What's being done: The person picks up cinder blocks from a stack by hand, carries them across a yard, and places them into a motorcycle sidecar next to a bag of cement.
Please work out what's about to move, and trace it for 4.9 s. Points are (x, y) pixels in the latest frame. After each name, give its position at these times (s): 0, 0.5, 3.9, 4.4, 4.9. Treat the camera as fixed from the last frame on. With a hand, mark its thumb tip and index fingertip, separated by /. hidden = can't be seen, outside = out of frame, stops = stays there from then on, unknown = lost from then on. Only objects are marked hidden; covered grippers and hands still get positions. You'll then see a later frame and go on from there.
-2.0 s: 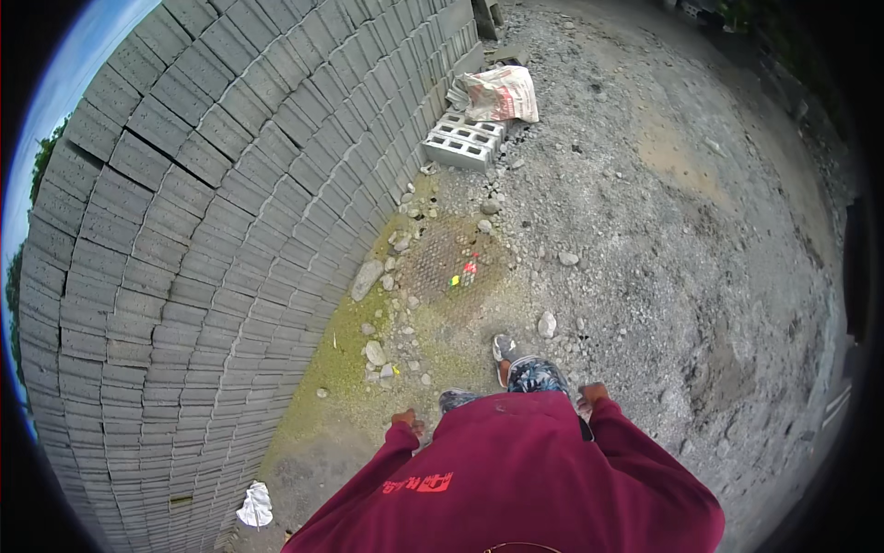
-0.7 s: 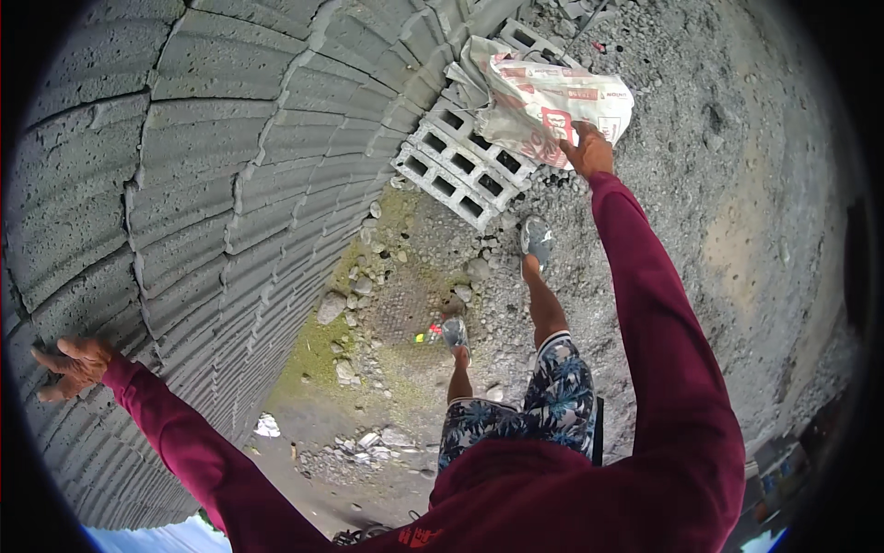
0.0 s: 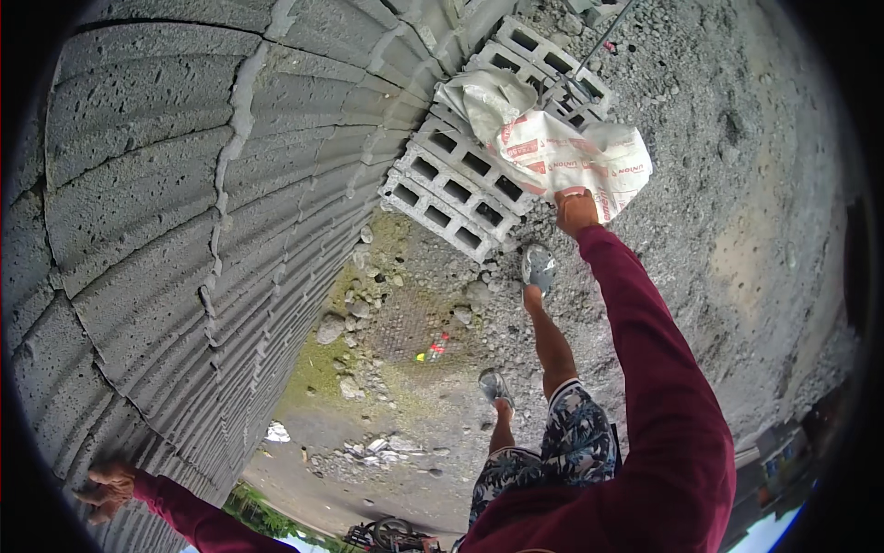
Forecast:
empty white and red cement sack: (555, 148) (709, 212) (666, 68) stops
metal rod with pronged end: (575, 75) (575, 75) (676, 231) (668, 174) (648, 97)
right hand: (563, 210)/(563, 202) (747, 191)/(752, 191) (640, 239)/(640, 249) (635, 180)/(641, 187) (620, 114)/(628, 119)

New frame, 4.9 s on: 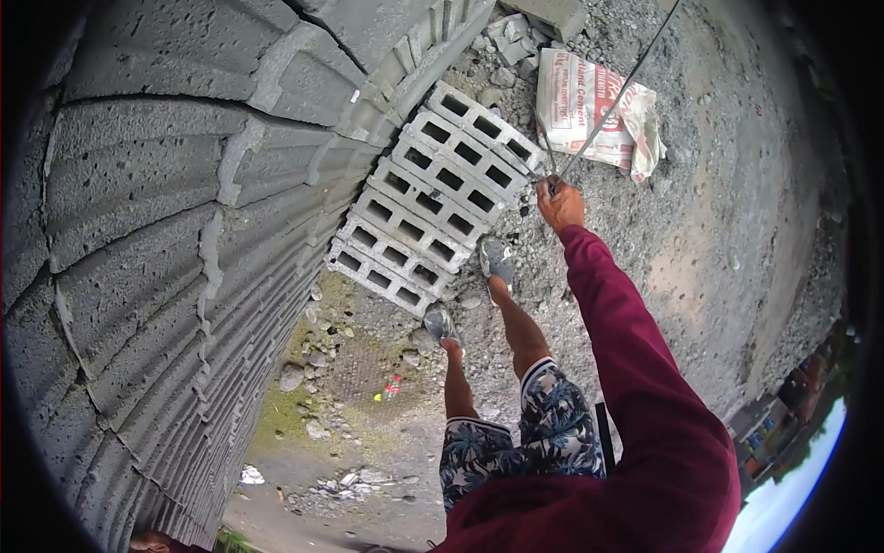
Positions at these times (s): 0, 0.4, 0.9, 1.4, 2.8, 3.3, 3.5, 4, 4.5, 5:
metal rod with pronged end: (568, 167) (579, 166) (543, 132) (558, 125) (558, 125) (558, 125) (558, 125) hidden hidden hidden
gray three-hole cinder block: (378, 279) (378, 279) (378, 279) (378, 279) (370, 309) (390, 426) (423, 451) (484, 460) (499, 467) (498, 478)
gray three-hole cinder block: (395, 256) (395, 256) (395, 256) (395, 256) (395, 256) (396, 242) (401, 252) (395, 333) (371, 393) (335, 446)
right hand: (541, 183)/(549, 183) (555, 172)/(565, 176) (519, 145)/(533, 149) (550, 215)/(560, 205) (396, 268)/(388, 251) (404, 262)/(402, 244) (413, 273)/(409, 252) (403, 339)/(388, 327) (380, 397)/(367, 392) (336, 451)/(327, 448)

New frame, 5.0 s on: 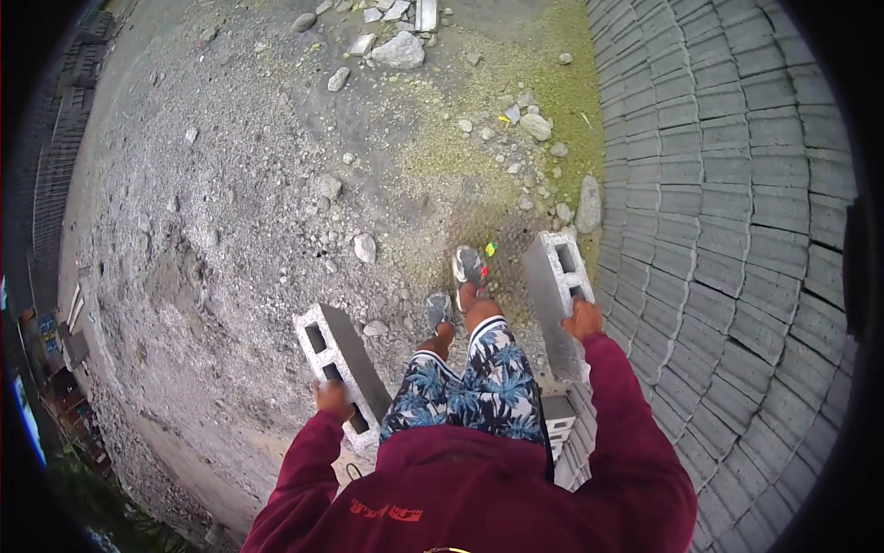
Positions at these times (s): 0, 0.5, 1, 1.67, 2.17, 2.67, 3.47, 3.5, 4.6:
gray three-hole cinder block: (343, 373) (355, 254) (393, 166) (386, 178) (387, 167) (286, 214) (211, 48) (210, 39) outside
gray three-hole cinder block: (562, 301) (517, 121) (535, 93) (515, 105) (508, 118) (539, 165) outside outside outside
left hand: (347, 407)/(345, 395) (352, 293)/(346, 283) (382, 199)/(380, 189) (376, 208)/(375, 197) (377, 204)/(370, 191) (296, 250)/(294, 242) (224, 75)/(225, 73) (218, 66)/(219, 63) outside
right hand: (567, 321)/(576, 309) (519, 153)/(523, 133) (552, 83)/(568, 84) (513, 113)/(524, 105) (506, 130)/(509, 120) (551, 176)/(562, 166) outside outside outside

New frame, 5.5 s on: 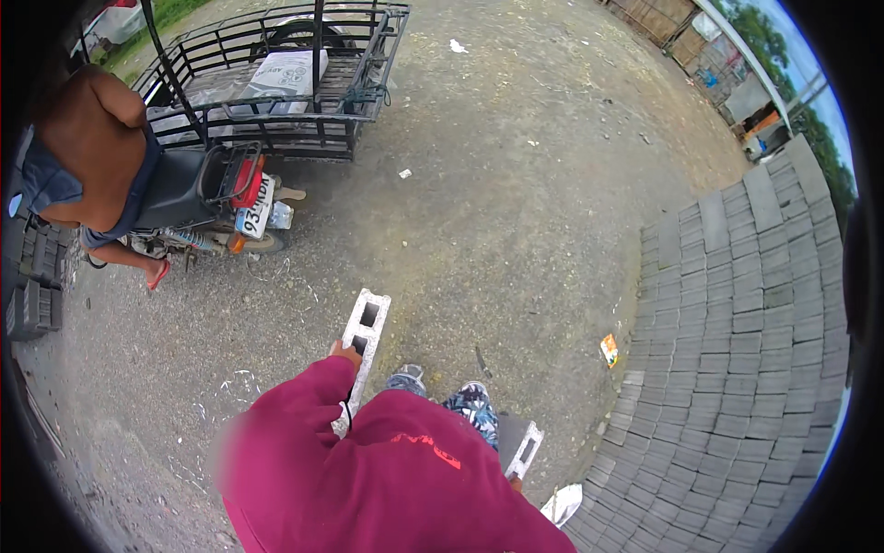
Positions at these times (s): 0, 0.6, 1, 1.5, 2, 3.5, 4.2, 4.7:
gray three-hole cinder block: (359, 348) (460, 171) (474, 103) (468, 41) (440, 10) outside outside outside
gray three-hole cinder block: (517, 453) (587, 258) (592, 149) (551, 63) (485, 6) outside (182, 53) (171, 80)
left hand: (351, 367)/(351, 367) (447, 220)/(445, 219) (472, 145)/(470, 148) (474, 75)/(469, 77) (450, 36)/(448, 39) outside outside outside
right hand: (489, 481)/(506, 478) (588, 275)/(600, 275) (597, 166)/(602, 164) (555, 71)/(557, 70) (489, 7)/(487, 5) outside (181, 49)/(172, 58) (170, 77)/(163, 84)

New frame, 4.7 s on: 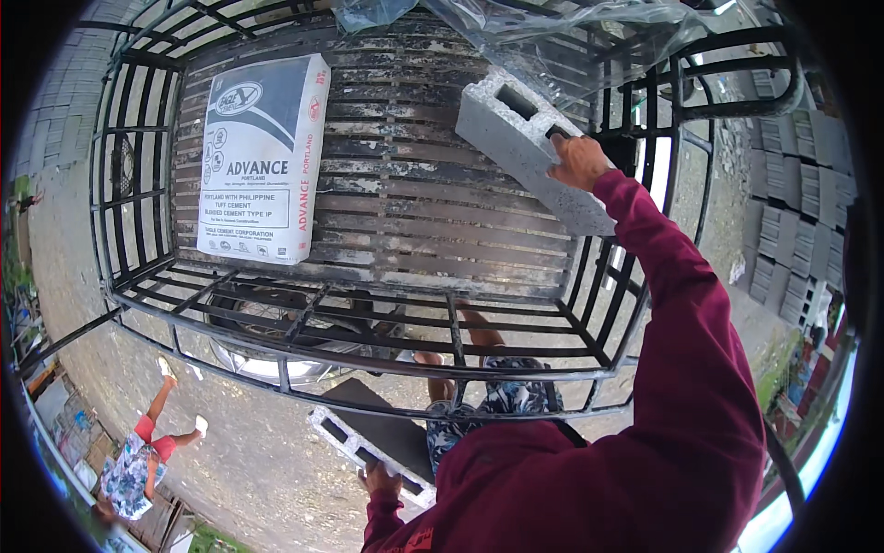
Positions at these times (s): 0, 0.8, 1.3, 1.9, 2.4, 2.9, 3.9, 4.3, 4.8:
gray three-hole cinder block: (373, 442) (364, 478) (290, 513) (470, 235) (462, 227) stops
gray three-hole cinder block: (539, 152) (533, 150) (533, 150) (533, 150) (536, 147) (539, 161) (546, 73) (542, 46) (558, 40)
clear plastic sheet: (552, 39) (552, 39) (552, 39) (552, 39) (552, 39) outside outside outside outside
left hand: (401, 474)/(384, 461) (379, 517)/(368, 500) outside (444, 262)/(444, 259) (440, 193)/(451, 186) (515, 39)/(475, 24) outside outside (339, 214)/(317, 206)
right hand: (555, 171)/(563, 147) (586, 302)/(594, 288) (561, 335)/(567, 329) (581, 322)/(581, 320) (568, 175)/(582, 180) (552, 165)/(568, 189) (562, 71)/(571, 81) (566, 42)/(583, 50) (574, 119)/(580, 123)

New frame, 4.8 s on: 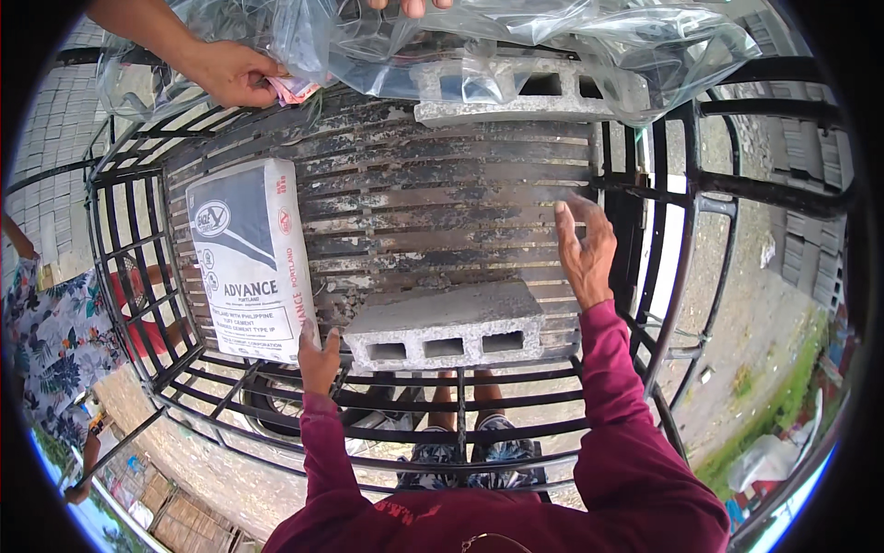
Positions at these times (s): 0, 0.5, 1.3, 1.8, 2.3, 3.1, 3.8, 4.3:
gray three-hole cinder block: (442, 329) (442, 329) (442, 329) (445, 332) (467, 335) (526, 128) (514, 170) (514, 170)
left hand: (332, 332)/(311, 322) (452, 121)/(409, 88) (320, 225)/(301, 215) (382, 343)/(375, 337) (385, 355)/(378, 350) (449, 120)/(423, 134) (438, 333)/(435, 322) (388, 307)/(366, 293)
right hand: (562, 208)/(572, 204) (616, 96)/(605, 108) (541, 250)/(543, 258) (461, 353)/(494, 345) (493, 341)/(514, 339) (551, 122)/(578, 137) (531, 342)/(536, 339) (405, 323)/(388, 304)

